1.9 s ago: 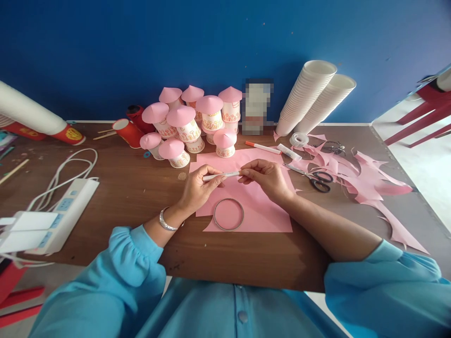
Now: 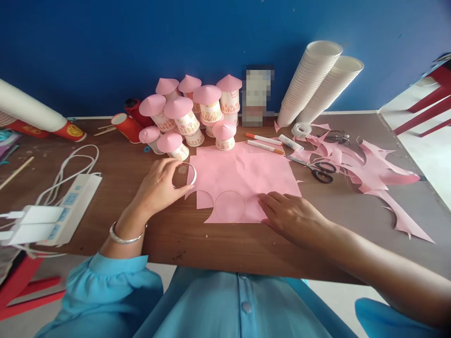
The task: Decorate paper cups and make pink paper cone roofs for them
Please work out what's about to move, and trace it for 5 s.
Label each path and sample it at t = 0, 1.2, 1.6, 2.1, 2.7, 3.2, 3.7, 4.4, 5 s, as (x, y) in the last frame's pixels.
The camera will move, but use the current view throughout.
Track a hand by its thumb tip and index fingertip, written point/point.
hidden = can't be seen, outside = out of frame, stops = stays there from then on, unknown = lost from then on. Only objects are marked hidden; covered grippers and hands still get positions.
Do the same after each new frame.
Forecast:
metal bangle ring: (184, 177) (145, 168) stops
pink paper sheet with traced circle: (247, 186) (247, 186) (236, 187) (231, 157) (227, 160) (231, 174) (246, 179) (244, 178) (254, 173)
black-handled scissors: (315, 168) (315, 168) (317, 168) (318, 171) (339, 169) (289, 217) (284, 222) (278, 220) (273, 236)
left hand: (192, 185)/(186, 164) (220, 170)/(219, 151) (213, 162)/(211, 162) (197, 148)/(190, 147) (195, 153)/(191, 155) (183, 158)/(192, 158) (215, 212)/(208, 192) (241, 210)/(237, 210) (252, 196)/(243, 208)
right hand: (265, 213)/(265, 211) (320, 164)/(314, 166) (319, 174)/(313, 164) (329, 175)/(314, 165) (324, 179)/(324, 162) (272, 220)/(271, 208) (268, 225)/(265, 210) (262, 234)/(260, 215) (261, 248)/(253, 232)

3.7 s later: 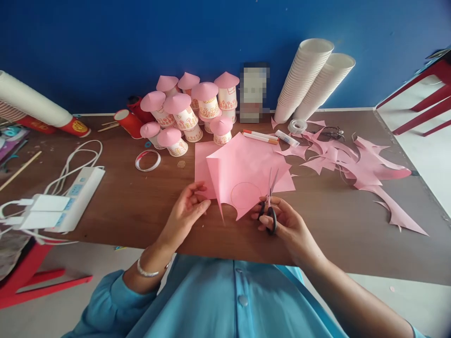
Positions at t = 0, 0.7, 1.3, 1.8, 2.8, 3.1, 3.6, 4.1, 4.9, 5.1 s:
pink paper sheet with traced circle: (241, 172) (239, 171) (248, 166) (246, 167) (246, 167) (241, 177) (241, 176) (235, 195) (212, 166) (219, 164)
black-handled scissors: (268, 205) (264, 205) (259, 219) (276, 220) (235, 209) (235, 219) (260, 221) (293, 252) (245, 204) (242, 201)
left hand: (210, 202)/(205, 184) (235, 201)/(232, 202) (246, 188)/(237, 200) (236, 209)/(239, 209) (197, 217)/(199, 216) (235, 211)/(248, 220) (247, 194)/(246, 207) (230, 210)/(228, 211) (226, 183)/(214, 204) (225, 184)/(212, 209)
right hand: (259, 214)/(258, 202) (253, 222)/(253, 207) (251, 234)/(246, 222) (270, 233)/(266, 218) (249, 202)/(241, 204) (254, 208)/(243, 208) (272, 220)/(256, 213) (305, 286)/(283, 255) (247, 214)/(238, 215) (243, 212)/(235, 215)

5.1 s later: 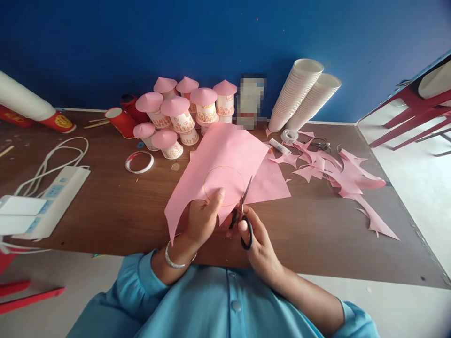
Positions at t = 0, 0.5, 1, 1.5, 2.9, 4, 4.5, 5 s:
black-handled scissors: (241, 208) (244, 209) (245, 209) (246, 209) (248, 211) (251, 214) (251, 216) (252, 218)
left hand: (221, 190)/(207, 214) (228, 194)/(209, 223) (232, 194)/(221, 228) (221, 200)/(210, 224) (232, 194)/(215, 217) (229, 195)/(203, 216) (229, 195)/(205, 218) unknown
right hand: (240, 219)/(231, 221) (243, 222)/(234, 223) (243, 220)/(236, 225) (245, 219)/(235, 222) (247, 221)/(236, 215) (249, 225)/(239, 220) (249, 226)/(239, 223) (250, 230)/(241, 227)

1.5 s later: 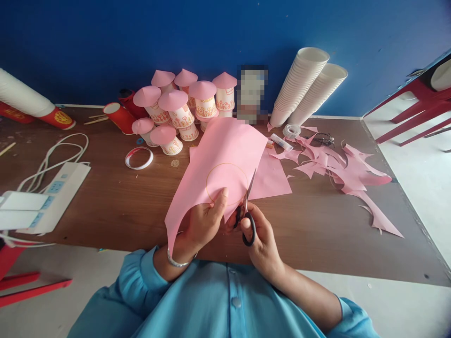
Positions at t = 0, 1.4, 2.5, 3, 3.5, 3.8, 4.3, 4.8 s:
pink paper sheet with traced circle: (216, 165) (215, 165) (215, 166) (212, 165) (207, 165) (204, 166) (201, 165) (206, 167)
black-handled scissors: (245, 206) (248, 208) (250, 211) (251, 212) (251, 214) (252, 216) stops
left hand: (220, 196)/(209, 220) (231, 191)/(214, 213) (228, 192)/(202, 212) (228, 191)/(203, 215) unknown
right hand: (244, 216)/(234, 218) (246, 217)/(236, 211) (248, 221)/(238, 217) (248, 223)/(238, 219) (249, 226)/(240, 224) (249, 228)/(242, 229) (249, 228)/(239, 225) (247, 233)/(238, 227)

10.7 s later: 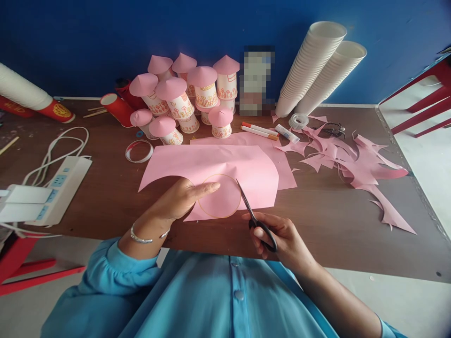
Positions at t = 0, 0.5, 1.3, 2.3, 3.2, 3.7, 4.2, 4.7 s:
pink paper sheet with traced circle: (212, 173) (213, 171) (217, 170) (219, 170) (224, 171) (224, 168) (226, 169) (228, 170)
left hand: (222, 184)/(222, 189) (223, 183)/(225, 177) (226, 184)/(231, 168) (226, 187)/(235, 172) (227, 183)/(232, 173) (229, 184)/(231, 184) (229, 185)/(228, 185) (229, 185)/(237, 181)

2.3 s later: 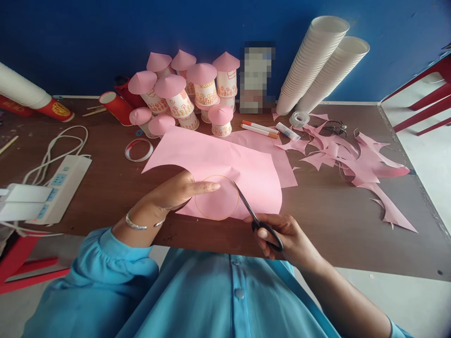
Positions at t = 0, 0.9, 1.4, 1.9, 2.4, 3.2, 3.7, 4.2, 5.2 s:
pink paper sheet with traced circle: (219, 168) (224, 169) (224, 167) (226, 168) (228, 169) (228, 170) (228, 169) (233, 176) (235, 174)
left hand: (226, 185)/(235, 171) (227, 182)/(232, 172) (229, 183)/(231, 182) (229, 183)/(229, 184) (229, 184)/(237, 179) (227, 185)/(234, 185) (226, 185)/(233, 178) (231, 188)/(236, 189) (228, 189)/(219, 192)

